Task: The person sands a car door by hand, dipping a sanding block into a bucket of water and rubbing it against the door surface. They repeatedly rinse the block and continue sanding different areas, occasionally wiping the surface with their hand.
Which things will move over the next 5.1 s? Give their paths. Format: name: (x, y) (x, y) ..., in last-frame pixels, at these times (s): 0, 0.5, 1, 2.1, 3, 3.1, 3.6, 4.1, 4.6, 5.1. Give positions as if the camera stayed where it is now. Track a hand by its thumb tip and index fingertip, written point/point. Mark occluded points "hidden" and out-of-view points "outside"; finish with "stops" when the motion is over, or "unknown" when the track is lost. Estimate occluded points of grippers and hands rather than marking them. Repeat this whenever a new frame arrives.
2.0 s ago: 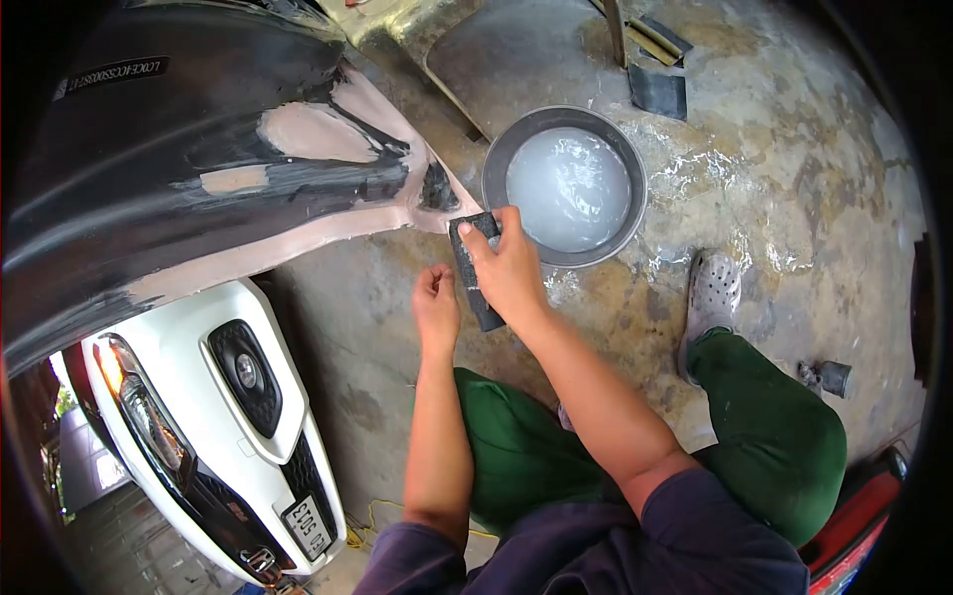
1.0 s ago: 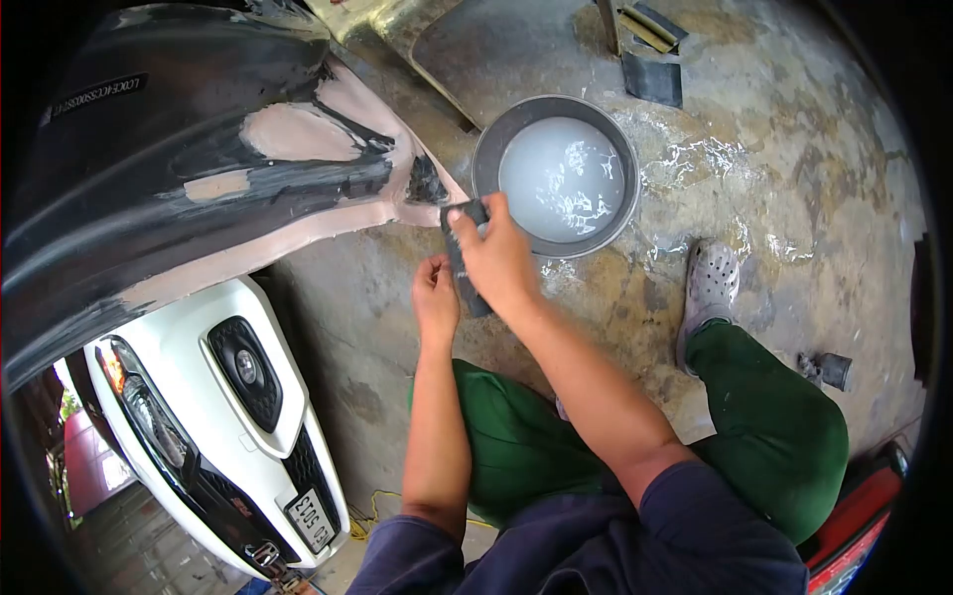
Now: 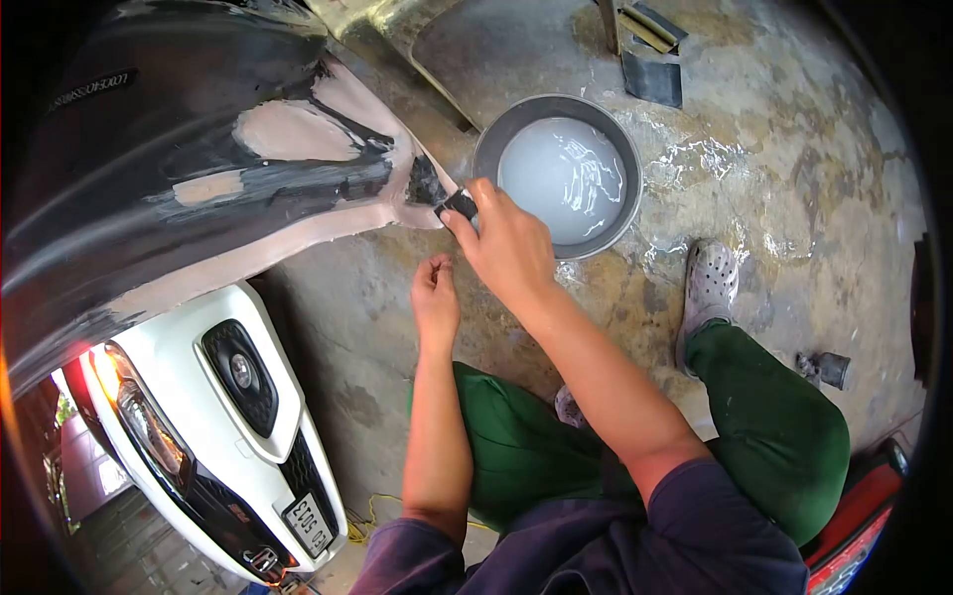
black sandpaper-wrapped sanding block: (471, 238) (471, 241) (470, 243) (473, 255) (469, 255) (468, 263) (470, 253) (480, 257) (523, 219) (565, 192)
left hand: (447, 262)/(449, 260) (451, 264)/(452, 261) (450, 266)/(451, 262) (459, 261)/(461, 258) (458, 259)/(463, 258) (456, 257)/(461, 256) (450, 272)/(454, 275) (421, 253)/(392, 245) (428, 215)/(395, 217) (455, 231)/(417, 224)
right hand: (452, 220)/(476, 197) (452, 225)/(474, 202) (449, 219)/(473, 201) (449, 218)/(473, 203) (444, 224)/(471, 213) (442, 224)/(468, 215) (443, 222)/(468, 211) (451, 219)/(474, 213) (507, 172)/(525, 173) (557, 141)/(572, 141)

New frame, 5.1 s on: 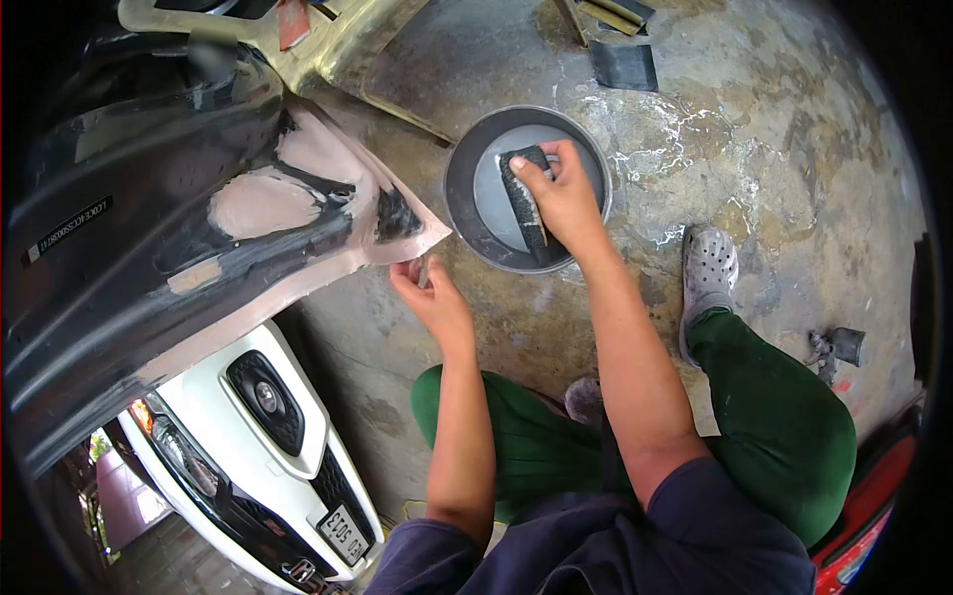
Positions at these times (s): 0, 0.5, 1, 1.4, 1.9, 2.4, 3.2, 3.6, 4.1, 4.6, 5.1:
black sandpaper-wrapped sanding block: (532, 205) (510, 229) (457, 276) (459, 278) (458, 272) (454, 272) (455, 277) (456, 276) (526, 215) (537, 196) (543, 183)
left hand: (432, 257)/(398, 253) (408, 257)/(379, 252) (408, 243)/(366, 231) (410, 235)/(367, 222) (430, 320)/(396, 307) (439, 310)/(417, 299) (438, 310)/(418, 300) (413, 287)/(382, 276) (415, 246)/(382, 247) (489, 276)/(474, 256) (533, 238)/(524, 232)
right hand: (513, 158)/(534, 151) (487, 198)/(519, 185) (429, 237)/(459, 219) (428, 241)/(456, 221) (424, 241)/(451, 224) (422, 244)/(451, 227) (423, 250)/(449, 227) (426, 253)/(449, 232) (510, 164)/(524, 168) (513, 150)/(547, 146) (522, 135)/(551, 130)

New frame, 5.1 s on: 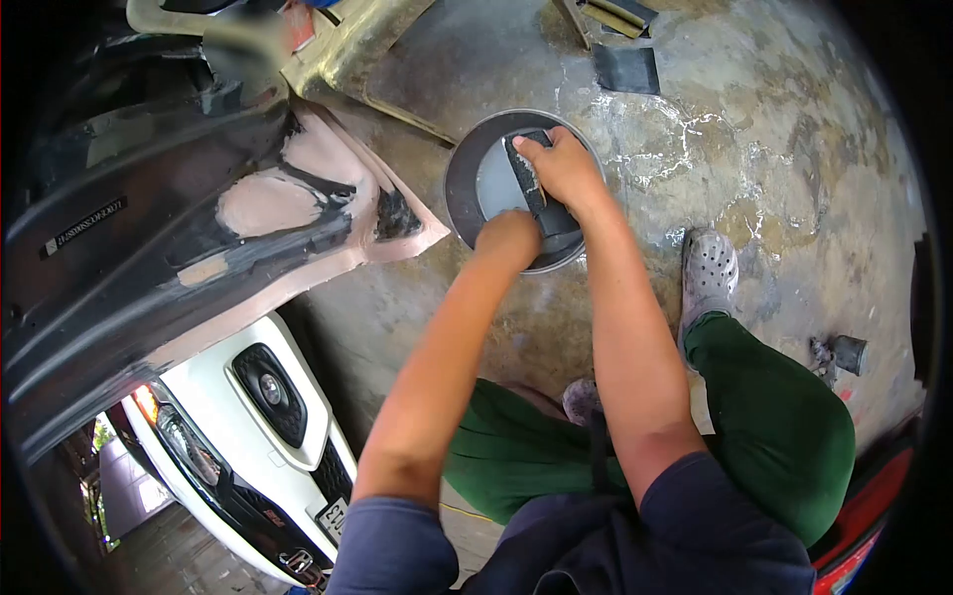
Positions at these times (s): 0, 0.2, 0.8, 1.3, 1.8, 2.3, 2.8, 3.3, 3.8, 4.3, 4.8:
black sandpaper-wrapped sanding block: (541, 184) (538, 189) (471, 248) (469, 253) (473, 242) (488, 220) (489, 226) (478, 240) (511, 258) (487, 268) (491, 244)
left hand: (531, 239)/(523, 232) (473, 270)/(455, 247) (485, 304)/(480, 285) (423, 272)/(444, 278) (472, 314)/(483, 301) (443, 301)/(446, 285) (448, 259)/(440, 236) (400, 299)/(409, 252) (472, 258)/(485, 244) (469, 269)/(482, 271) (468, 230)/(472, 218)
right hand: (519, 137)/(550, 132) (520, 150)/(552, 142) (452, 210)/(482, 193) (437, 221)/(468, 201) (439, 214)/(471, 188) (440, 195)/(462, 167) (498, 212)/(523, 198) (509, 207)/(534, 191) (477, 224)/(514, 187) (448, 264)/(474, 216) (486, 241)/(453, 225)

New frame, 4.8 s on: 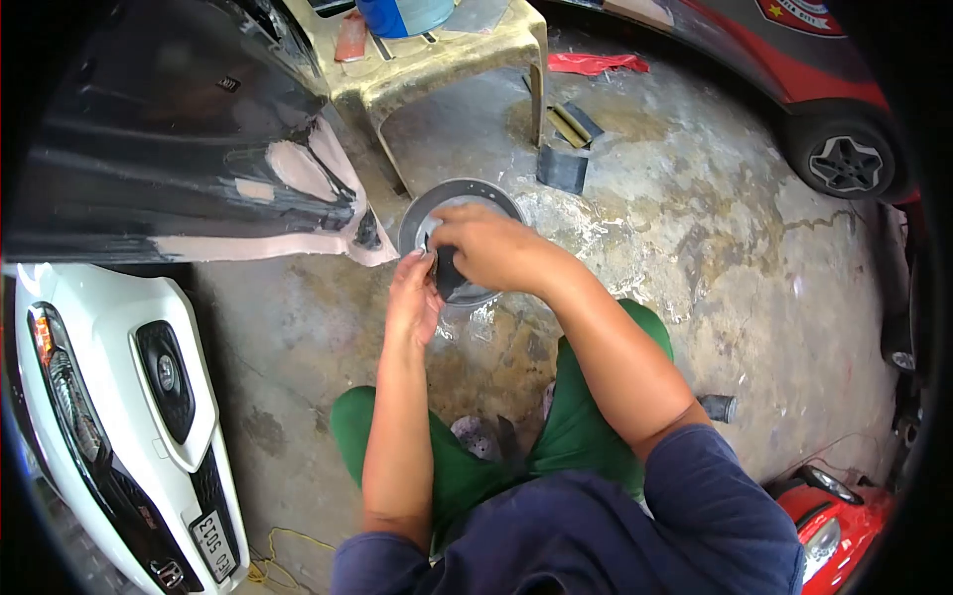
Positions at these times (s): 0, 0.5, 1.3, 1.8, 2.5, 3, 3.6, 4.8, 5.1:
black sandpaper-wrapped sanding block: (448, 265) (453, 223) (454, 220) (448, 243) (448, 237) (456, 244) (473, 247) (386, 250) (380, 254)
left hand: (427, 253)/(430, 247) (433, 238)/(437, 235) (423, 233)/(416, 220) (423, 246)/(415, 230) (422, 233)/(419, 236) (427, 241)/(434, 242) (436, 290)/(419, 283) (268, 53)/(262, 35) (265, 51)/(258, 34)
right hand: (457, 256)/(434, 240) (451, 231)/(447, 215) (456, 198)/(451, 188) (448, 226)/(442, 210) (463, 169)/(465, 169) (438, 233)/(442, 214) (455, 243)/(468, 232) (382, 228)/(400, 226) (376, 238)/(393, 233)

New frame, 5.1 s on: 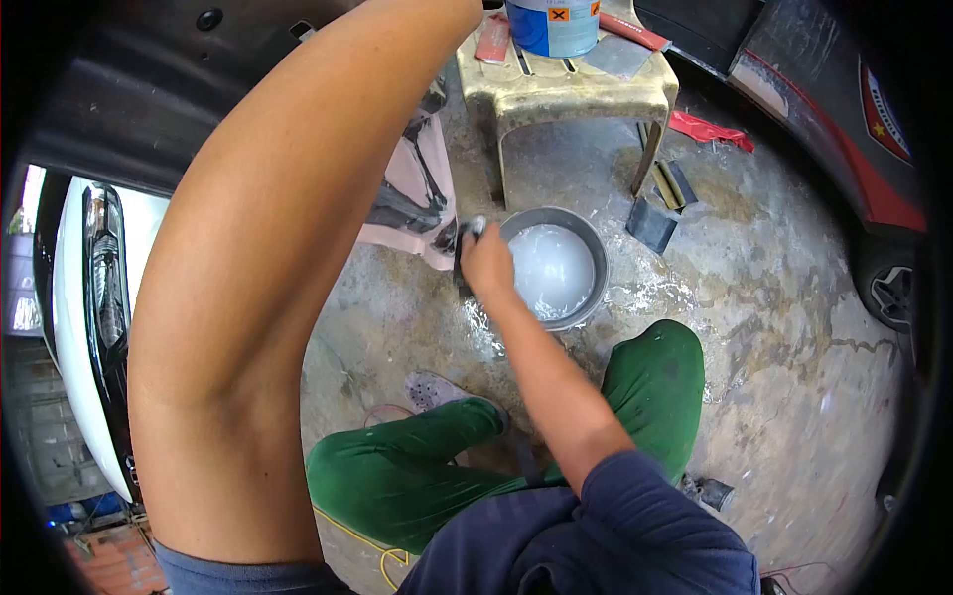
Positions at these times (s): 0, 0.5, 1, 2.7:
black sandpaper-wrapped sanding block: (468, 257) (466, 247) (461, 269) (449, 263)
left hand: (417, 30)/(411, 9) (424, 46)/(426, 13) (418, 49)/(419, 16) (398, 48)/(392, 17)
right hand: (469, 241)/(485, 241) (465, 234)/(480, 235) (460, 249)/(475, 245) (446, 253)/(462, 250)

